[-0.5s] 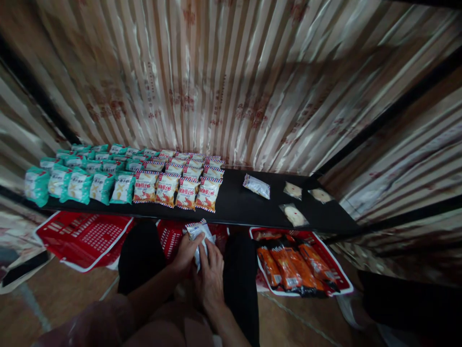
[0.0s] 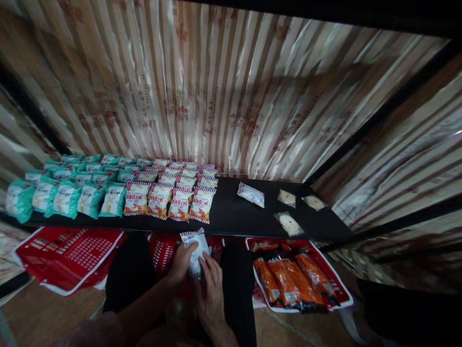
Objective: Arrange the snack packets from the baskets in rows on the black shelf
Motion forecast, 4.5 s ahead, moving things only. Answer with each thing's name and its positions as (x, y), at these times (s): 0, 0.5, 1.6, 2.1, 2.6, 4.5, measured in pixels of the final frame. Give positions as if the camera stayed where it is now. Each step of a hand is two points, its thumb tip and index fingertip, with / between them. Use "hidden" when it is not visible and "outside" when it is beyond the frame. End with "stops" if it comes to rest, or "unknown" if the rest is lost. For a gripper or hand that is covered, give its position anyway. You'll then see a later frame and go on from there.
cream and orange snack packet with striped edges: (196, 252) (204, 247) (231, 245) (228, 246) (234, 237) (243, 185)
white snack packet with striped edges: (250, 195) (250, 195) (250, 195) (250, 195) (250, 195) (263, 189)
left hand: (199, 243)/(198, 243) (206, 241)/(203, 238) (223, 242)/(220, 236) (220, 248)/(218, 238) (230, 240)/(222, 232) (237, 193)/(230, 187)
right hand: (197, 279)/(198, 260) (204, 271)/(208, 254) (230, 257)/(232, 247) (233, 256)/(232, 247) (240, 246)/(235, 239) (245, 188)/(242, 187)

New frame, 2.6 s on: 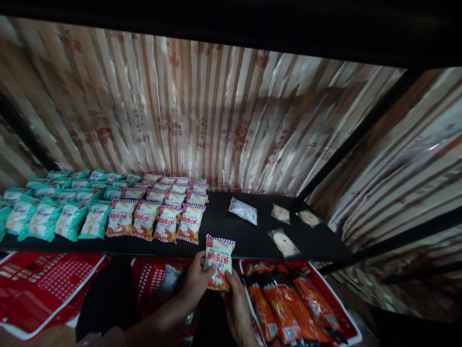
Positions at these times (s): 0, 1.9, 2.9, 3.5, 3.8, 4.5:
cream and orange snack packet with striped edges: (218, 263) (231, 201) (223, 193) (219, 189) stops
white snack packet with striped edges: (243, 211) (253, 205) stops
left hand: (217, 265)/(210, 254) (228, 209)/(221, 203) (219, 205)/(216, 198) stops
right hand: (227, 272)/(223, 263) (235, 204)/(233, 203) (226, 200)/(227, 198) (222, 196)/(222, 193) stops

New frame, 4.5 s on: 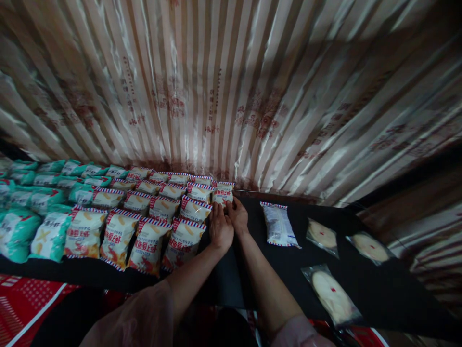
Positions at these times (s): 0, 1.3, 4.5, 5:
cream and orange snack packet with striped edges: hidden hidden (142, 334) outside
left hand: (225, 218)/(222, 205) (212, 292)/(224, 289) unknown
right hand: (228, 202)/(229, 197) (226, 266)/(222, 252) (148, 336)/(147, 337) (150, 343)/(150, 342)

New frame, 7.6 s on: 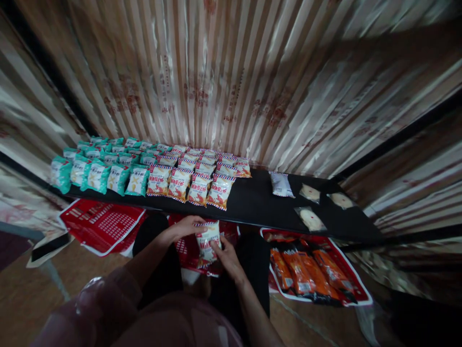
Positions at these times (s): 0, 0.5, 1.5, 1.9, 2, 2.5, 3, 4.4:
cream and orange snack packet with striped edges: (208, 242) (218, 236) (242, 223) (252, 220) (252, 220) (257, 206) (255, 197) (248, 175)
left hand: (208, 232)/(207, 227) (219, 229)/(216, 225) (239, 230)/(236, 227) (248, 226)/(243, 221) (248, 226)/(245, 221) (246, 213)/(246, 208) (244, 205)/(244, 199) (243, 197)/(243, 185)
right hand: (210, 241)/(209, 237) (222, 233)/(220, 233) (247, 228)/(241, 224) (254, 229)/(248, 223) (255, 227)/(249, 222) (260, 214)/(255, 212) (256, 205)/(253, 205) (249, 184)/(248, 184)

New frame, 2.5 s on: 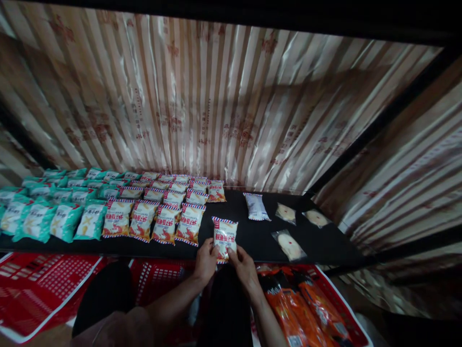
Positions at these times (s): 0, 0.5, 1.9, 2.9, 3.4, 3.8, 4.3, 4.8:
cream and orange snack packet with striped edges: (224, 239) (224, 227) (219, 200) (218, 197) (218, 197) (218, 197) stops
left hand: (217, 246)/(218, 239) (216, 235)/(217, 228) (216, 224)/(216, 211) (214, 222)/(214, 210) (214, 223)/(215, 210) (215, 224)/(217, 210) (215, 225)/(217, 211) (219, 232)/(220, 219)
right hand: (229, 247)/(228, 243) (227, 236)/(226, 234) (222, 209)/(222, 208) (222, 206)/(225, 199) (222, 206)/(225, 201) (223, 209)/(226, 204) (224, 210)/(225, 206) (227, 215)/(228, 212)

